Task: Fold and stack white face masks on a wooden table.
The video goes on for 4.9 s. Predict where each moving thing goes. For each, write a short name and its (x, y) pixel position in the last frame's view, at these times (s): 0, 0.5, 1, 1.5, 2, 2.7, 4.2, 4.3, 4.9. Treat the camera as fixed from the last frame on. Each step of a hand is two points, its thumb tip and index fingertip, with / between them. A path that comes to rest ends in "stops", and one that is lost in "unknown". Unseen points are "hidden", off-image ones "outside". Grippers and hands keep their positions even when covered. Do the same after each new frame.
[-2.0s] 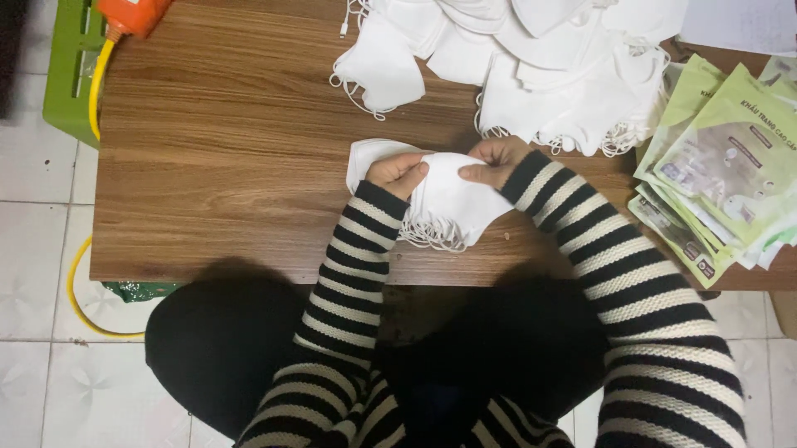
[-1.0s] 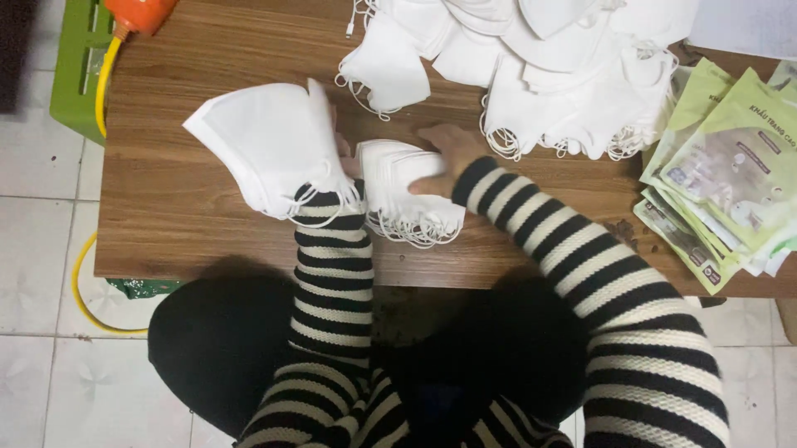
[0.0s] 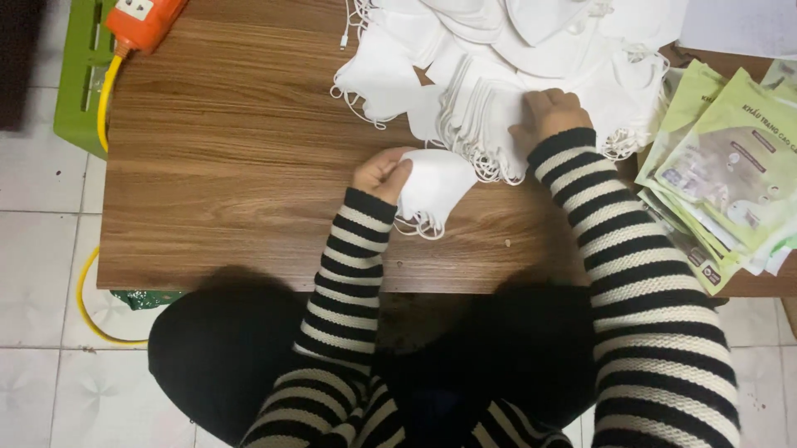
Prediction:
stack of white face masks: (433, 187) (445, 194) (442, 201) (446, 199) (451, 197) (448, 195) (451, 198) (451, 193) (453, 201)
white face mask: hidden (505, 129) (460, 203) (453, 197) hidden hidden hidden hidden hidden
white face mask: hidden hidden hidden hidden hidden (508, 137) (461, 198) (463, 184) (463, 201)
left hand: (411, 163)/(415, 152) (421, 167)/(426, 155) (424, 167)/(426, 156) (431, 172)/(433, 158) (429, 170)/(430, 159) (424, 168)/(425, 156) (426, 165)/(432, 154) stops
right hand: (517, 130)/(529, 99) (510, 135)/(517, 108) (446, 195)/(458, 178) (441, 186)/(456, 171) (509, 144)/(525, 103) (524, 126)/(525, 96) (461, 167)/(472, 156) (470, 152)/(479, 142) (458, 171)/(467, 161)

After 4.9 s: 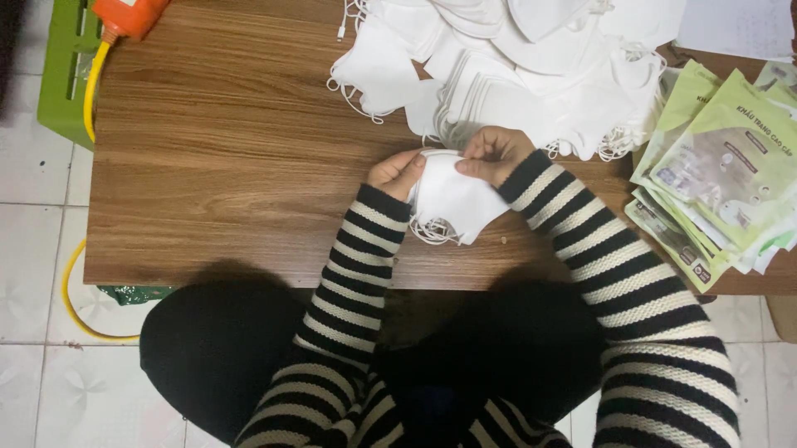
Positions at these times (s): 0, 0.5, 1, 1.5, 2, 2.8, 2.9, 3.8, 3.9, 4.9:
white face mask: hidden hidden hidden (517, 128) (509, 128) (453, 191) (453, 191) hidden hidden hidden
small bunch of white face masks: hidden hidden hidden hidden hidden hidden hidden (503, 117) (507, 118) (455, 170)
left hand: (423, 159)/(429, 147) (428, 165)/(429, 141) (425, 166)/(435, 159) (420, 165)/(434, 159) (423, 159)/(427, 150) (424, 157)/(429, 155) (425, 155)/(428, 156) (412, 153)/(417, 147) (405, 151)/(413, 143) (413, 140)/(424, 128)
right hand: (456, 167)/(465, 157) (510, 126)/(524, 95) (544, 126)/(549, 108) (528, 143)/(553, 107) (544, 129)/(546, 121) (520, 137)/(547, 103) (515, 137)/(549, 98) (546, 107)/(552, 98) (549, 102)/(559, 88) (486, 148)/(489, 138)

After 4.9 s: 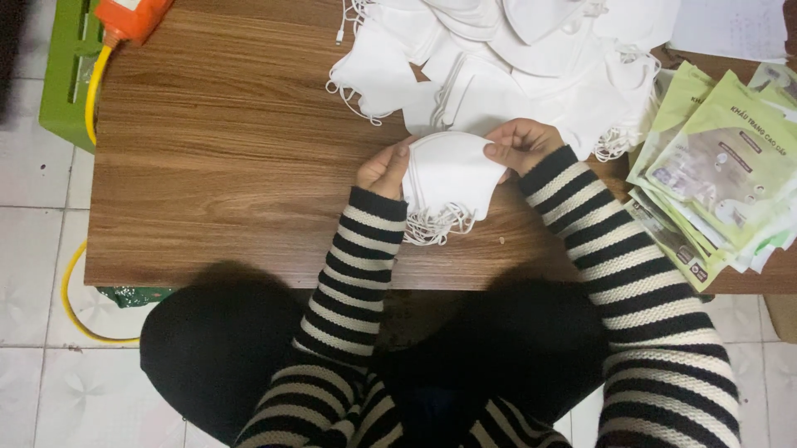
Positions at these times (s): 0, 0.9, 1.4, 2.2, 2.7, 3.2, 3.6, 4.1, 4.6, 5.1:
white face mask: hidden hidden hidden hidden (493, 117) (478, 153) (541, 91) (453, 191) (445, 187) (449, 193)
left hand: (411, 143)/(422, 131) (400, 141)/(414, 133) (405, 147)/(411, 132) (416, 168)/(426, 148) (414, 167)/(424, 154) (437, 165)/(424, 150) (417, 148)/(413, 142) (431, 162)/(431, 155) (416, 157)/(421, 152) (418, 165)/(423, 158)
right hand: (483, 150)/(486, 141) (481, 146)/(488, 143) (480, 144)/(485, 142) (501, 127)/(504, 124) (516, 136)/(529, 120) (513, 142)/(514, 133) (601, 87)/(605, 83) (477, 165)/(479, 165) (589, 248)/(602, 223) (604, 233)/(615, 214)

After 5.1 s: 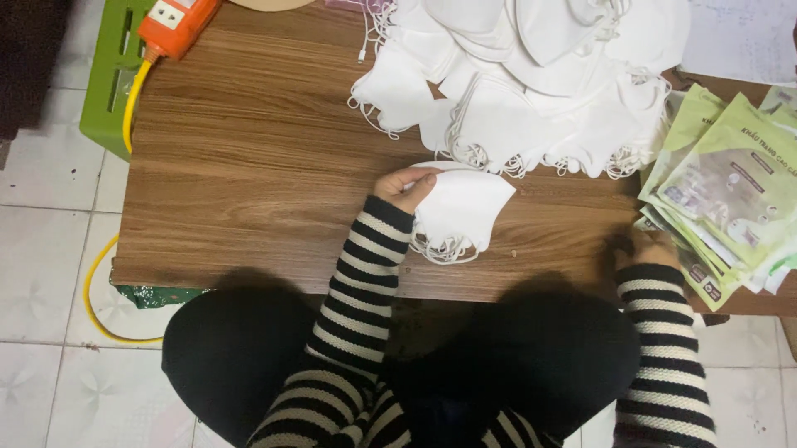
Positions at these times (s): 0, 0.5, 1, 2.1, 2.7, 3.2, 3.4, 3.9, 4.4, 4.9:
stack of white face masks: (458, 208) (455, 209) (450, 209) (451, 199) (449, 192) (445, 188) (446, 187) (446, 190) (450, 192) (453, 191)
white face mask: hidden hidden hidden hidden hidden hidden (497, 125) (515, 107) (459, 182) (458, 181)
left hand: (434, 178)/(439, 172) (433, 185)/(439, 176) (430, 185)/(438, 178) (425, 169)/(434, 161) (415, 160)/(417, 151) (405, 155)/(403, 142) (405, 158)/(405, 146) (412, 158)/(415, 145) (418, 158)/(423, 143) (421, 159)/(427, 143)
right hand: (616, 250)/(627, 231) (618, 244)/(622, 235) (536, 311)/(543, 309) (512, 136)/(528, 106) (526, 130)/(536, 108) (507, 139)/(528, 116) (506, 139)/(528, 117) (544, 101)/(552, 103) (474, 166)/(483, 160) (470, 164)/(479, 159)

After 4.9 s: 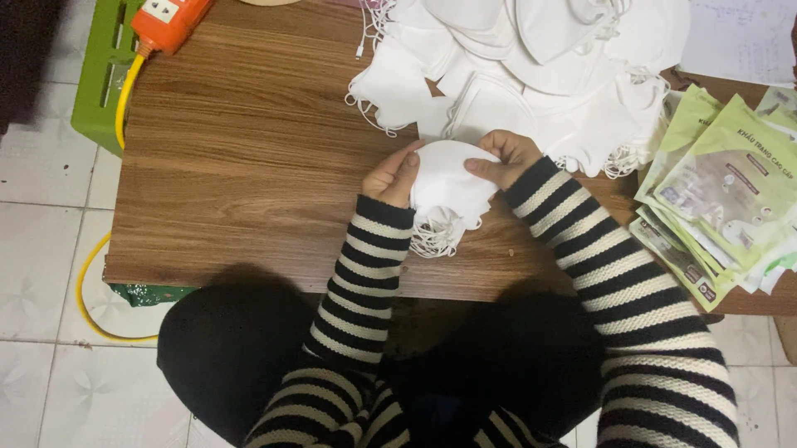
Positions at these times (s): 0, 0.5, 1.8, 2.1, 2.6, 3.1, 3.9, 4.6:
white face mask: hidden hidden (513, 104) (475, 164) (448, 180) hidden hidden hidden
white face mask: hidden hidden hidden hidden hidden hidden (507, 99) (449, 180)
left hand: (416, 159)/(423, 142) (412, 151)/(407, 136) (405, 156)/(406, 146) stops
right hand: (466, 164)/(475, 158) (493, 136)/(513, 116) (549, 106)/(555, 99) (504, 152)/(509, 139) (474, 170)/(480, 163) (495, 131)/(512, 114) (547, 105)/(549, 101) (483, 170)/(484, 167)

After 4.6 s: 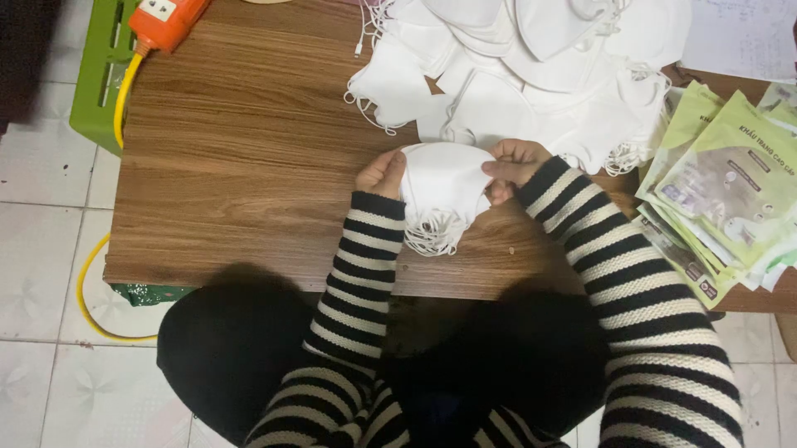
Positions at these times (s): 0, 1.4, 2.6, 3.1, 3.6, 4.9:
white face mask: hidden (490, 116) (490, 117) (499, 124) (491, 131) (449, 182)
right hand: (483, 169)/(484, 167) (504, 146)/(528, 116) (499, 141)/(518, 114) (519, 133)/(517, 121) (509, 145)/(523, 108) (474, 166)/(477, 167)

